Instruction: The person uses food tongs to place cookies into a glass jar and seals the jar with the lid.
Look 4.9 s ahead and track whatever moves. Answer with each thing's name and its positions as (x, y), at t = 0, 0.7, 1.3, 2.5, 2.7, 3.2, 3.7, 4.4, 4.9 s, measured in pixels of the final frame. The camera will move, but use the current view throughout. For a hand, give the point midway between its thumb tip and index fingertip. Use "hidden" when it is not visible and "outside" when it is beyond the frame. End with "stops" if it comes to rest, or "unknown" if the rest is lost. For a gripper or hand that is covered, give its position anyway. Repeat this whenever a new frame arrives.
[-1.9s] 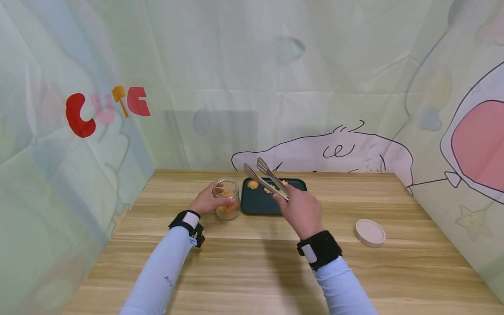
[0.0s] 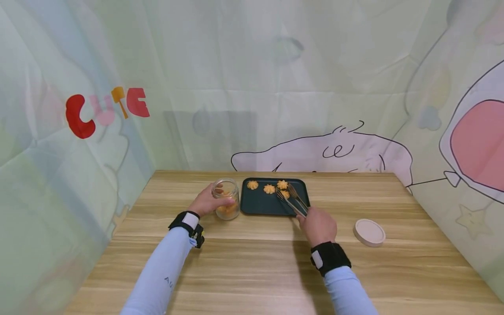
metal food tongs: (297, 206) (297, 207) (297, 206) (283, 191) (276, 189) (258, 193) (244, 199) (273, 190) (285, 199)
orange flower-shaped cookie: (285, 194) (285, 195) (284, 193) (264, 172) (257, 172) (236, 177) (222, 186) (226, 190) (226, 190)
right hand: (308, 219) (309, 218) (309, 214) (293, 199) (287, 197) (270, 200) (258, 204) (282, 196) (294, 206)

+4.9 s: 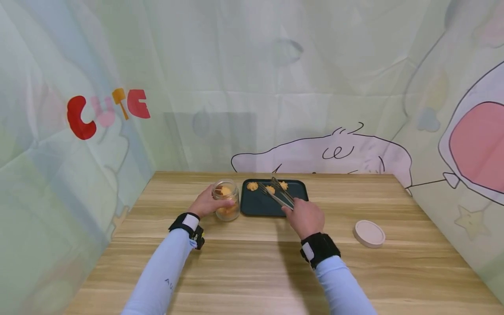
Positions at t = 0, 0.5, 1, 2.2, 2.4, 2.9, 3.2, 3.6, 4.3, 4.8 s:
metal food tongs: (284, 199) (284, 201) (282, 203) (286, 209) (285, 207) (280, 198) (276, 195) (271, 193) (254, 196) (252, 197)
orange flower-shaped cookie: (270, 190) (270, 190) (269, 191) (271, 197) (270, 194) (262, 184) (256, 180) (249, 176) (230, 179) (224, 191)
right hand: (293, 207) (294, 210) (293, 212) (296, 216) (296, 213) (291, 205) (287, 202) (281, 200) (266, 202) (264, 202)

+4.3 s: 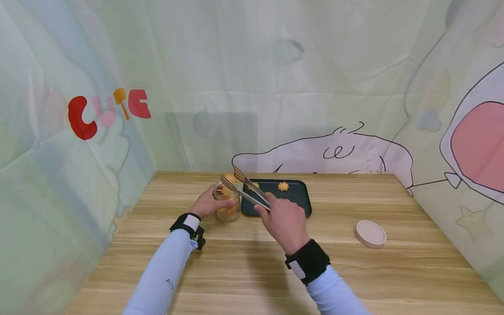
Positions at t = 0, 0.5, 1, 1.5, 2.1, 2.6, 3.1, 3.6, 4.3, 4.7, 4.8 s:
metal food tongs: (254, 196) (252, 197) (267, 191) (293, 190) (295, 194) (294, 196) (294, 198) (292, 203) (294, 206) (292, 203) (291, 201)
orange flower-shaped cookie: (231, 179) (224, 191) stops
right hand: (266, 202) (264, 202) (279, 199) (303, 201) (305, 202) (304, 200) (304, 203) (302, 210) (303, 211) (302, 208) (301, 206)

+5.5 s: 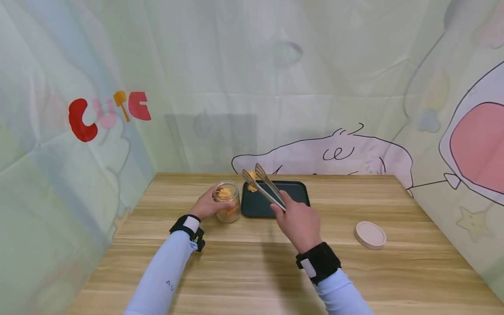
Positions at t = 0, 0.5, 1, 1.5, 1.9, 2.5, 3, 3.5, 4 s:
metal food tongs: (272, 194) (253, 199) (249, 203) (261, 196) (270, 195) (274, 200) (273, 202) (267, 197) (268, 197)
orange flower-shaped cookie: (251, 176) (230, 181) (227, 187) (228, 191) stops
right hand: (282, 199) (263, 203) (260, 206) (271, 200) (279, 199) (284, 205) (282, 207) (276, 201) (278, 202)

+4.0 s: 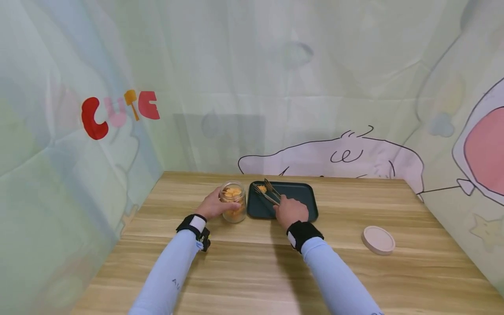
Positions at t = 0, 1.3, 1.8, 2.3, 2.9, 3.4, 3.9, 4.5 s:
metal food tongs: (274, 198) (294, 205) (291, 198) (274, 192) (255, 197) (255, 201) (261, 198) (276, 191)
orange flower-shaped cookie: (262, 189) (280, 191) (275, 180) (253, 172) (233, 179) (231, 191) stops
right hand: (284, 203) (304, 209) (301, 203) (285, 198) (267, 203) (267, 205) (272, 202) (287, 197)

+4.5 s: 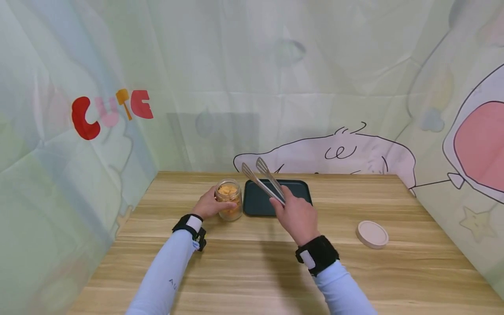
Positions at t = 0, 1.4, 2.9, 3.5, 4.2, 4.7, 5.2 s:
metal food tongs: (271, 189) (297, 204) stops
clear glass jar: (229, 200) (229, 200) (229, 200) (229, 200) (227, 204) (238, 205) (263, 214)
round white jar lid: (373, 234) (373, 234) hidden (368, 229) (341, 208) (321, 206) (299, 210)
orange flower-shaped cookie: (227, 189) (227, 189) (227, 189) (227, 189) (226, 192) (242, 199) (268, 213)
left hand: (235, 195) (234, 195) (234, 195) (234, 195) (233, 196) (247, 202) (268, 215)
right hand: (282, 194) (309, 211) (360, 222) (366, 229) (345, 203) (327, 199) (307, 203)

